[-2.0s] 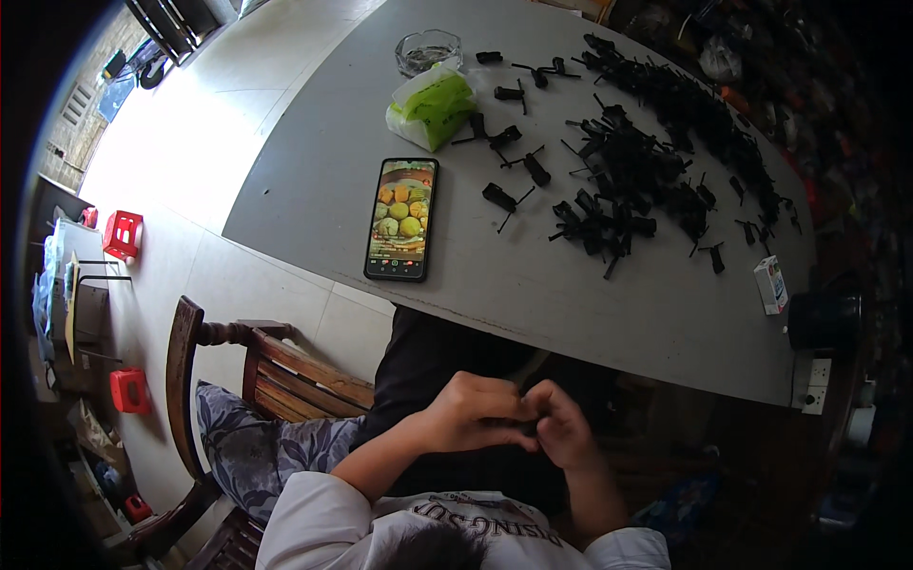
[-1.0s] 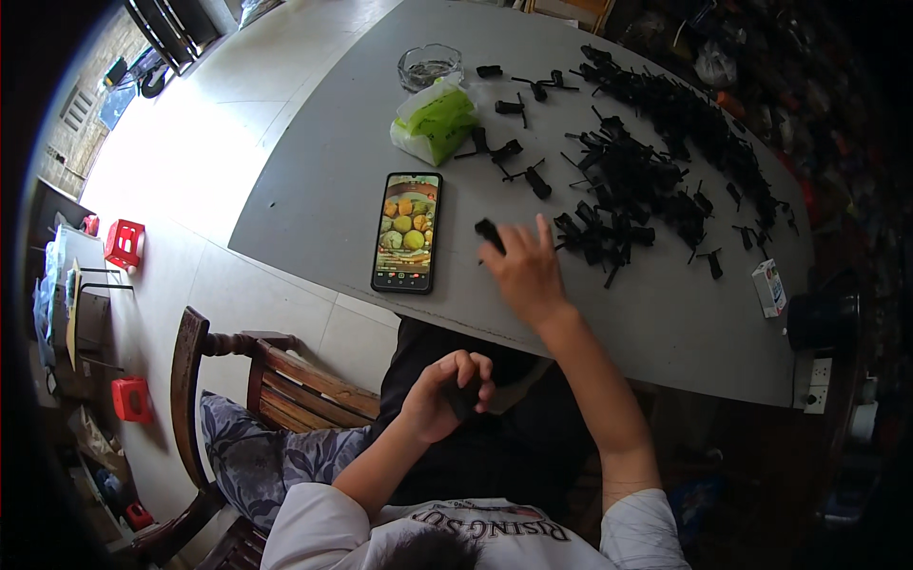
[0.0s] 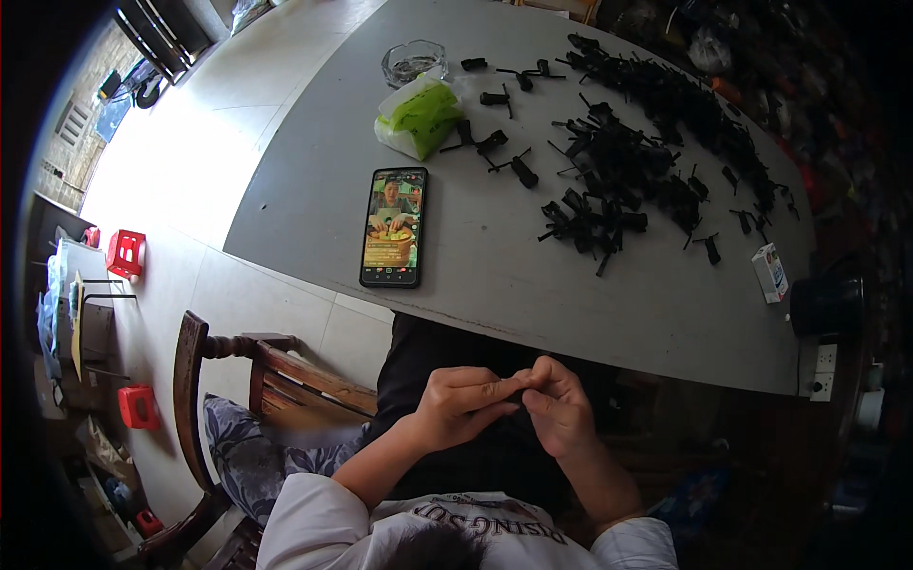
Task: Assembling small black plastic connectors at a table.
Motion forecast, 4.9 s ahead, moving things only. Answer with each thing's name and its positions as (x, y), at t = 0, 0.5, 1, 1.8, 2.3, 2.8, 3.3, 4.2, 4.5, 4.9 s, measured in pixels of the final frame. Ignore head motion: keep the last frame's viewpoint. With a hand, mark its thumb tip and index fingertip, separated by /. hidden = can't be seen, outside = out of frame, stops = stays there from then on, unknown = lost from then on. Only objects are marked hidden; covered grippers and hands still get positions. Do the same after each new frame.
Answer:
black plastic connector: (516, 396) (523, 410) (485, 406) (429, 399) (454, 415) hidden hidden hidden hidden hidden
black plastic connector: (491, 141) (491, 141) (491, 141) hidden hidden (489, 382) (497, 384) (509, 387) (513, 411) (523, 404)
black plastic connector: (464, 131) (464, 131) (464, 131) (468, 161) (502, 212) (517, 243) stops
black plastic connector: (524, 172) (524, 172) (524, 172) (543, 188) (540, 198) (537, 210) stops
left hand: (511, 410)/(523, 380) (521, 425)/(520, 398) (489, 466)/(502, 448) (438, 384)/(459, 387) (471, 381)/(479, 391) (478, 381)/(496, 358) (506, 433)/(511, 408) (506, 400)/(503, 380) (504, 419)/(517, 394) (514, 413)/(530, 388)
right hand: (528, 395)/(532, 385) (545, 387)/(527, 389) (499, 467)/(494, 458) (487, 195)/(476, 175) (516, 228)/(513, 224) (514, 389)/(514, 389) (516, 420)/(515, 406) (517, 396)/(523, 369) (527, 425)/(534, 400) (527, 405)/(536, 394)

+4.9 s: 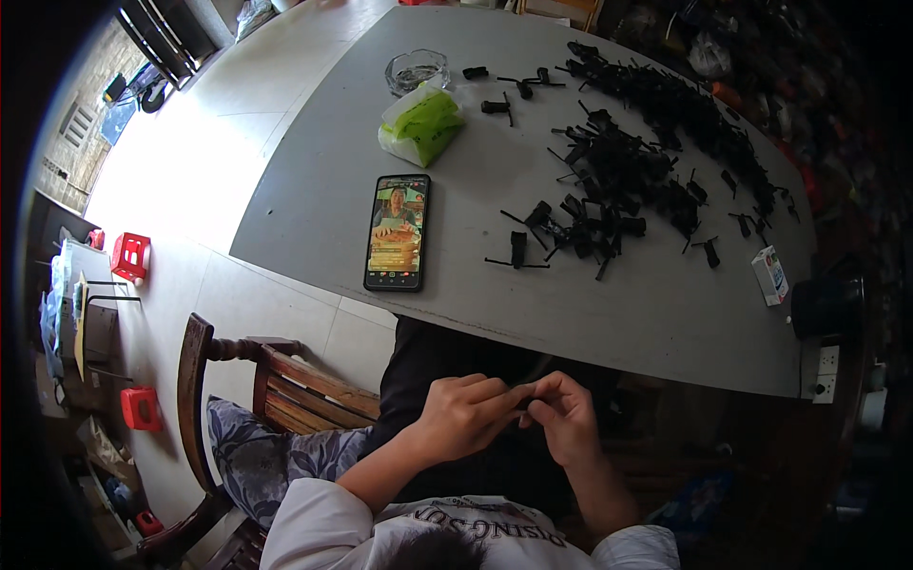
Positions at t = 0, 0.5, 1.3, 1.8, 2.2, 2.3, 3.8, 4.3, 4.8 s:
black plastic connector: (518, 247) (518, 247) (493, 370) (513, 390) (518, 417) (517, 407) hidden hidden hidden
black plastic connector: (538, 215) (538, 215) (538, 215) (538, 215) (538, 215) (538, 215) (538, 215) (544, 208) (487, 382)
left hand: (515, 414)/(530, 389) (523, 396)/(518, 357) (483, 374)/(499, 352) (500, 407)/(516, 380) (507, 434)/(523, 400) (508, 435)/(518, 404) (467, 461)/(473, 440) (440, 396)/(449, 382) (475, 375)/(487, 353)
right hand: (527, 407)/(536, 396) (532, 345)/(535, 330) (509, 394)/(514, 376) (514, 400)/(527, 386) (536, 405)/(524, 402) (543, 405)/(525, 401) (478, 458)/(475, 447) (513, 234)/(516, 227) (503, 415)/(504, 408)

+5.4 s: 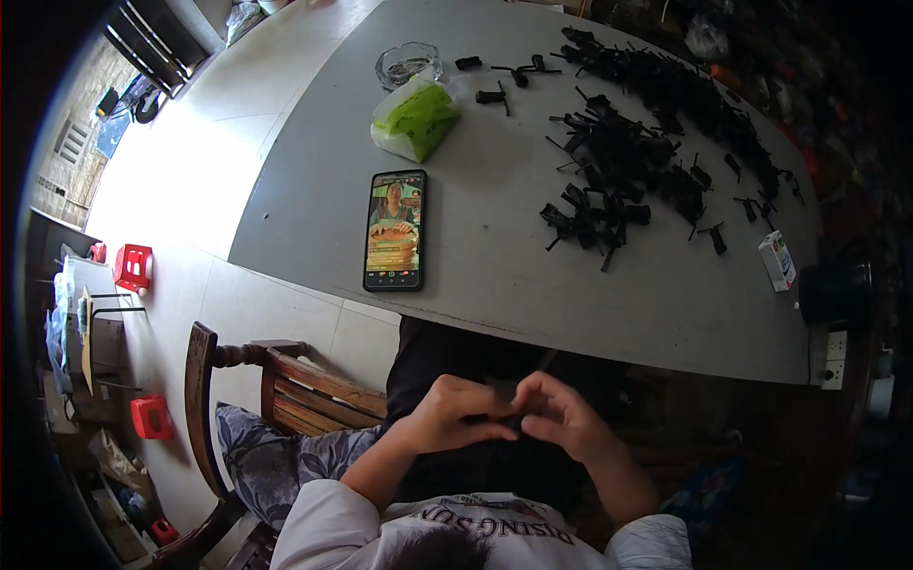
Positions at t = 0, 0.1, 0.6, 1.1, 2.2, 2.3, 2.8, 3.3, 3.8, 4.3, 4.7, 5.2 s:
black plastic connector: (509, 410) (510, 410) (511, 403) (526, 423) hidden hidden hidden hidden hidden hidden hidden hidden
black plastic connector: (552, 215) (552, 215) (552, 215) (552, 215) (549, 220) (548, 221) (523, 399) (523, 399) (522, 409) (501, 397) (486, 388) hidden
black plastic connector: hidden hidden hidden hidden hidden hidden (561, 234) (561, 234) (561, 234) (561, 234) (561, 234) (508, 350)
left hand: (510, 437)/(508, 412) (508, 445)/(509, 420) (515, 421)/(519, 392) (512, 427)/(523, 400) (476, 369)/(473, 366) (474, 367)/(472, 363) (502, 397)/(513, 375) (518, 415)/(533, 389) (516, 431)/(520, 400) (501, 462)/(511, 440) (485, 392)/(496, 387) (486, 366)/(489, 337)
right hand: (527, 419)/(523, 402) (524, 434)/(514, 417) (518, 425)/(521, 397) (539, 450)/(536, 407) (554, 237)/(555, 214) (555, 240)/(556, 218) (534, 415)/(531, 392) (527, 407)/(541, 393) (539, 398)/(527, 396) (514, 458)/(511, 455) (564, 289)/(555, 265) (537, 368)/(538, 355)

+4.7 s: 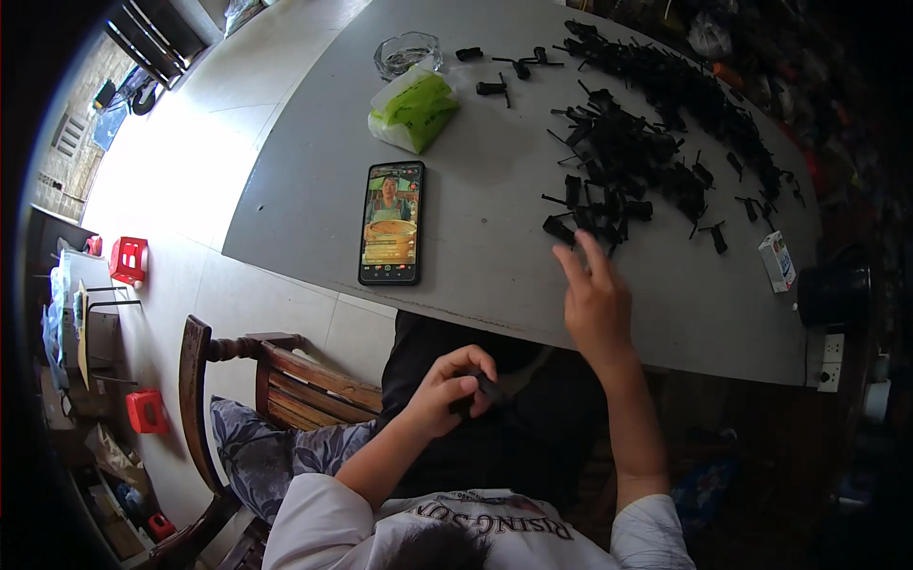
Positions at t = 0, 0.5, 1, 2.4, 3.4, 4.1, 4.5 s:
black plastic connector: (559, 229) (505, 348) (515, 393) hidden hidden hidden hidden
black plastic connector: (586, 224) (586, 224) (586, 224) (586, 224) (582, 247) (531, 400) (524, 403)
left hand: (481, 390)/(492, 384) (482, 363)/(486, 334) (512, 409)/(515, 391) (503, 481)/(505, 455) (503, 380)/(502, 371) (508, 405)/(514, 379) (516, 416)/(526, 390)
right hand: (563, 285)/(553, 261) (534, 366)/(536, 353) (524, 401)/(528, 390) (507, 476)/(499, 461) (565, 264)/(556, 252) (531, 395)/(543, 383) (523, 412)/(538, 394)

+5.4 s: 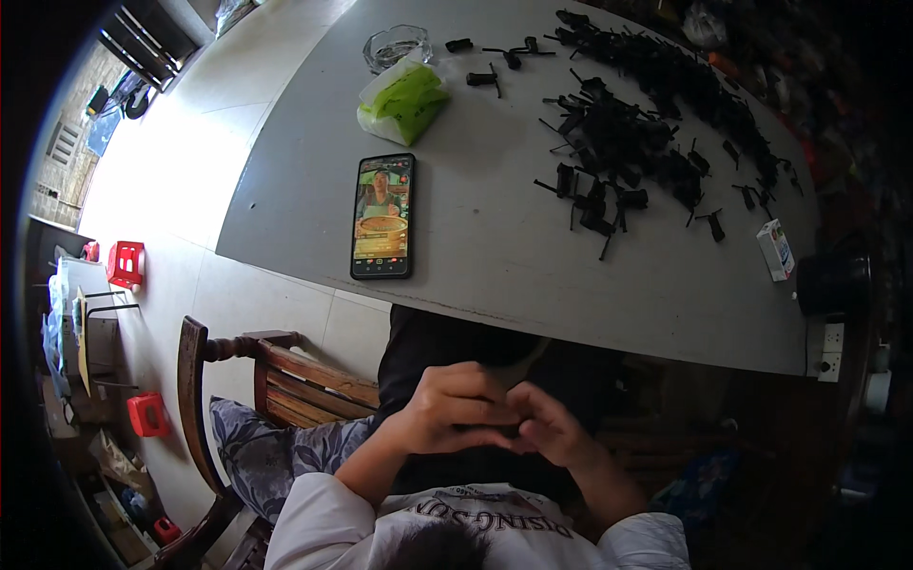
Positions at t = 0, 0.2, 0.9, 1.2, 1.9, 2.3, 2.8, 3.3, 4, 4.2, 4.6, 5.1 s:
black plastic connector: (596, 224) (596, 224) (598, 227) (573, 295) (538, 392) (533, 407) (541, 403) hidden hidden hidden hidden hidden
black plastic connector: (565, 180) (565, 180) (565, 180) (565, 180) (565, 180) (565, 180) (565, 180) (565, 180) (532, 197) (525, 225) (487, 346) (512, 384)
left hand: (510, 436)/(510, 411) (499, 468)/(507, 438) (520, 384)/(542, 349) (523, 349)/(526, 316) (524, 402)/(542, 377) (524, 413)/(537, 390) (531, 420)/(532, 394) (504, 471)/(516, 451) (473, 379)/(471, 391) (474, 348)/(479, 362) (476, 347)/(477, 318) (509, 398)/(523, 370)
right hand: (535, 410)/(515, 411) (506, 461)/(491, 453) (601, 250)/(612, 228) (578, 310)/(588, 291) (533, 403)/(545, 381) (536, 405)/(547, 389) (574, 386)/(541, 386) (511, 468)/(505, 458) (533, 229)/(528, 213) (530, 255)/(523, 244) (512, 351)/(511, 346) (517, 393)/(524, 376)

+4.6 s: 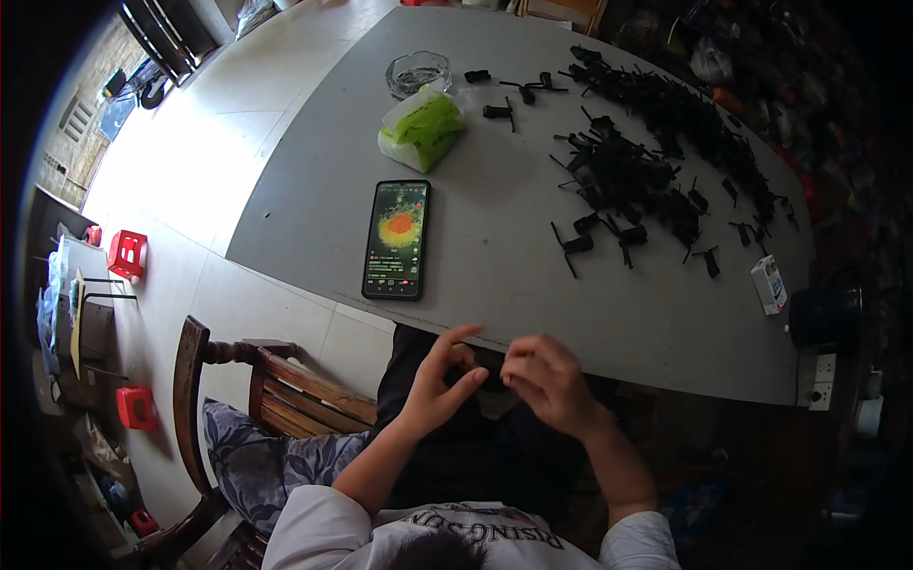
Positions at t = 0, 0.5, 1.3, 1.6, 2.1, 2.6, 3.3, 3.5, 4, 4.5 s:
black plastic connector: (491, 368) (514, 403) hidden hidden hidden hidden hidden hidden hidden hidden
black plastic connector: (578, 245) (578, 245) (578, 245) (578, 245) (579, 244) (509, 387) hidden hidden hidden (503, 399)
left hand: (480, 368)/(481, 341) (509, 417)/(524, 391) (509, 448)/(515, 423) (497, 485)/(506, 463) (472, 395)/(469, 403) (502, 396)/(506, 372) (496, 463)/(503, 442) (496, 475)/(506, 456) (492, 483)/(501, 465) (513, 422)/(505, 390)
right hand: (513, 374)/(513, 369) (517, 412)/(524, 397) (529, 420)/(514, 417) (501, 479)/(499, 473) (554, 266)/(569, 249) (534, 395)/(525, 403) (501, 467)/(493, 457) (501, 474)/(495, 468) (502, 485)/(495, 481) (512, 415)/(520, 384)

